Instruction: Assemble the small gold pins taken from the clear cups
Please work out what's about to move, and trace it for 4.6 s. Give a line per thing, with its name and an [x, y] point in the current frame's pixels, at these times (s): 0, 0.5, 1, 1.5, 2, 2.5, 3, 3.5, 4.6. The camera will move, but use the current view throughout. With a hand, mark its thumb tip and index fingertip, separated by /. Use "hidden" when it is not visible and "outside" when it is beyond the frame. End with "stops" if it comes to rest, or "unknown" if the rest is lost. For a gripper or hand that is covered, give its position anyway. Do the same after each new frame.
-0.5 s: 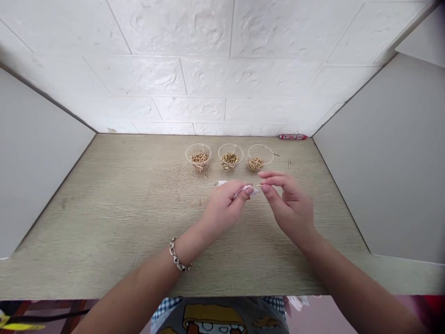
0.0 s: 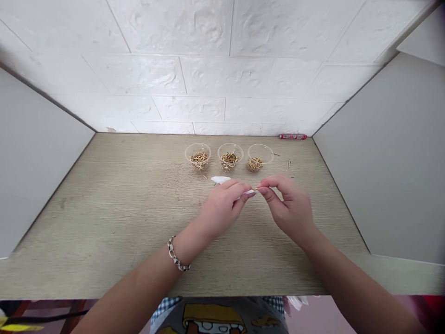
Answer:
white tissue: [222, 181] [221, 179] [222, 179] [221, 178] [215, 131] [204, 129] [204, 136] [203, 143] [205, 160]
long assembled gold pin: [255, 188] [254, 190] [254, 191] [253, 190] [261, 149] [251, 145] [252, 158] [253, 164] [260, 175]
left hand: [252, 193]/[251, 196] [249, 194]/[246, 194] [249, 194]/[245, 196] [248, 193]/[244, 195] [245, 153]/[247, 157] [237, 152]/[236, 161] [246, 162]/[242, 169] [249, 168]/[243, 177] [243, 184]/[248, 182]
right hand: [261, 187]/[259, 192] [258, 189]/[258, 195] [257, 190]/[258, 194] [257, 188]/[257, 192] [270, 146]/[267, 153] [261, 143]/[257, 152] [262, 154]/[259, 165] [263, 161]/[260, 171] [264, 180]/[259, 181]

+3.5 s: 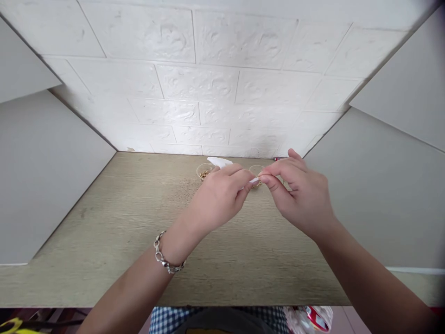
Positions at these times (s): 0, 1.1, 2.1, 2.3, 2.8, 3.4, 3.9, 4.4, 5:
white tissue: [222, 163] [223, 175] [232, 209] [227, 207] [223, 207] [221, 206] [212, 199] stops
long assembled gold pin: [257, 178] [262, 186] [242, 201] [236, 202] [243, 201] [250, 199] [251, 197] [251, 195] hidden
left hand: [254, 181]/[249, 188] [250, 192]/[254, 192] [240, 204]/[239, 215] [235, 205]/[233, 217] [235, 208]/[232, 218] [234, 206]/[231, 215] [234, 209]/[232, 215] [233, 212]/[230, 216] [233, 212]/[231, 215]
right hand: [264, 176]/[262, 184] [265, 190]/[262, 191] [246, 203]/[243, 190] [242, 210]/[236, 204] [249, 194]/[246, 198] [247, 195]/[249, 195] [253, 193]/[257, 203] [253, 194]/[254, 201] [256, 192]/[259, 199]

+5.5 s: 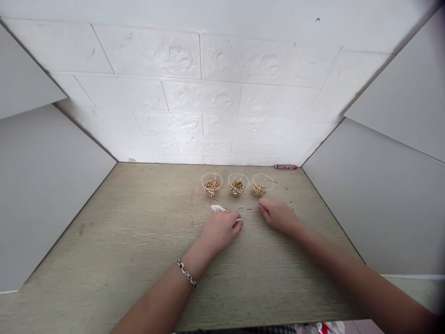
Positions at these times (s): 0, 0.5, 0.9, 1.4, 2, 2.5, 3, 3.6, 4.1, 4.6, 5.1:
white tissue: [218, 209] [218, 210] [219, 210] [220, 209] [220, 209] [220, 209] [202, 203] [269, 262] [247, 226] [231, 221] [254, 227]
long assembled gold pin: hidden hidden hidden [254, 204] [256, 201] hidden hidden [293, 188] [285, 198] stops
left hand: [240, 222]/[238, 226] [241, 222]/[238, 227] [244, 221]/[239, 227] [246, 222]/[239, 227] [244, 222]/[239, 227] [242, 222]/[239, 227] [226, 205]/[220, 217] [283, 259]/[273, 254] [255, 219]/[250, 223] [227, 191]/[225, 198] [249, 222]/[249, 209]
right hand: [262, 203]/[268, 211] [261, 204]/[266, 212] [261, 204]/[266, 213] [264, 194]/[263, 209] [257, 201]/[266, 211] [262, 205]/[265, 211] [283, 199]/[281, 202] [297, 189]/[294, 189] [289, 199]/[285, 197] [297, 193]/[291, 190] [280, 218]/[267, 198]

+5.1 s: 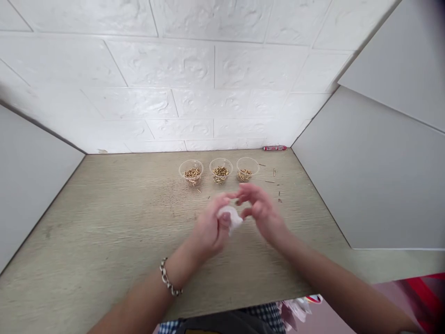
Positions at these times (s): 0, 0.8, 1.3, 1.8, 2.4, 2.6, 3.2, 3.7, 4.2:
white tissue: [231, 218] [242, 212] [241, 209] [245, 212] [241, 232] [249, 233] [244, 230] [245, 227] [244, 222]
left hand: [226, 212]/[226, 199] [245, 220]/[243, 213] [235, 213]/[241, 197] [237, 222]/[249, 201] [246, 216]/[241, 226] [247, 216]/[249, 219] [247, 211]/[239, 217] [249, 211]/[243, 217] [239, 210]/[239, 201]
right hand: [258, 206]/[247, 184] [235, 215]/[248, 217] [242, 206]/[231, 196] [248, 212]/[238, 192] [239, 220]/[235, 195] [246, 215]/[252, 199] [248, 211]/[245, 194] [251, 214]/[250, 212] [253, 214]/[259, 205]

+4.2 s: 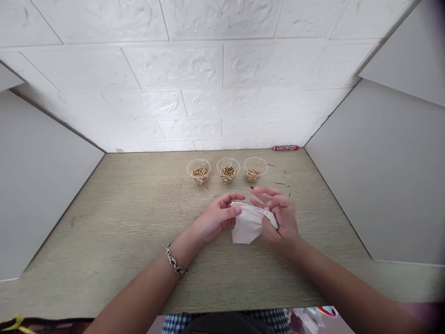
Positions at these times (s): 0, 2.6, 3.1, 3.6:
white tissue: [250, 223] hidden hidden [254, 232]
left hand: [245, 211]/[245, 202] outside/[311, 285] outside/[290, 280] outside/[280, 284]

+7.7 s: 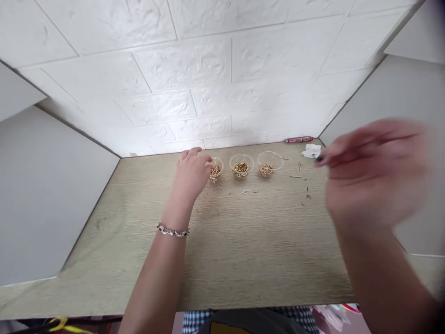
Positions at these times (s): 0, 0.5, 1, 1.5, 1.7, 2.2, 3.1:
small gold pin: [255, 192] [256, 191] [255, 192] hidden hidden hidden [260, 175]
left hand: [213, 164]/[213, 162] [226, 194]/[225, 199] [215, 191]/[216, 194] [224, 191]/[224, 193] [223, 192]/[220, 194] [220, 188]/[216, 192] [236, 192]/[235, 197]
right hand: [341, 153]/[325, 147] [261, 192]/[256, 192] [258, 190]/[258, 196] [259, 190]/[259, 195] [259, 191]/[259, 195] [259, 191]/[258, 195] [264, 178]/[257, 176]

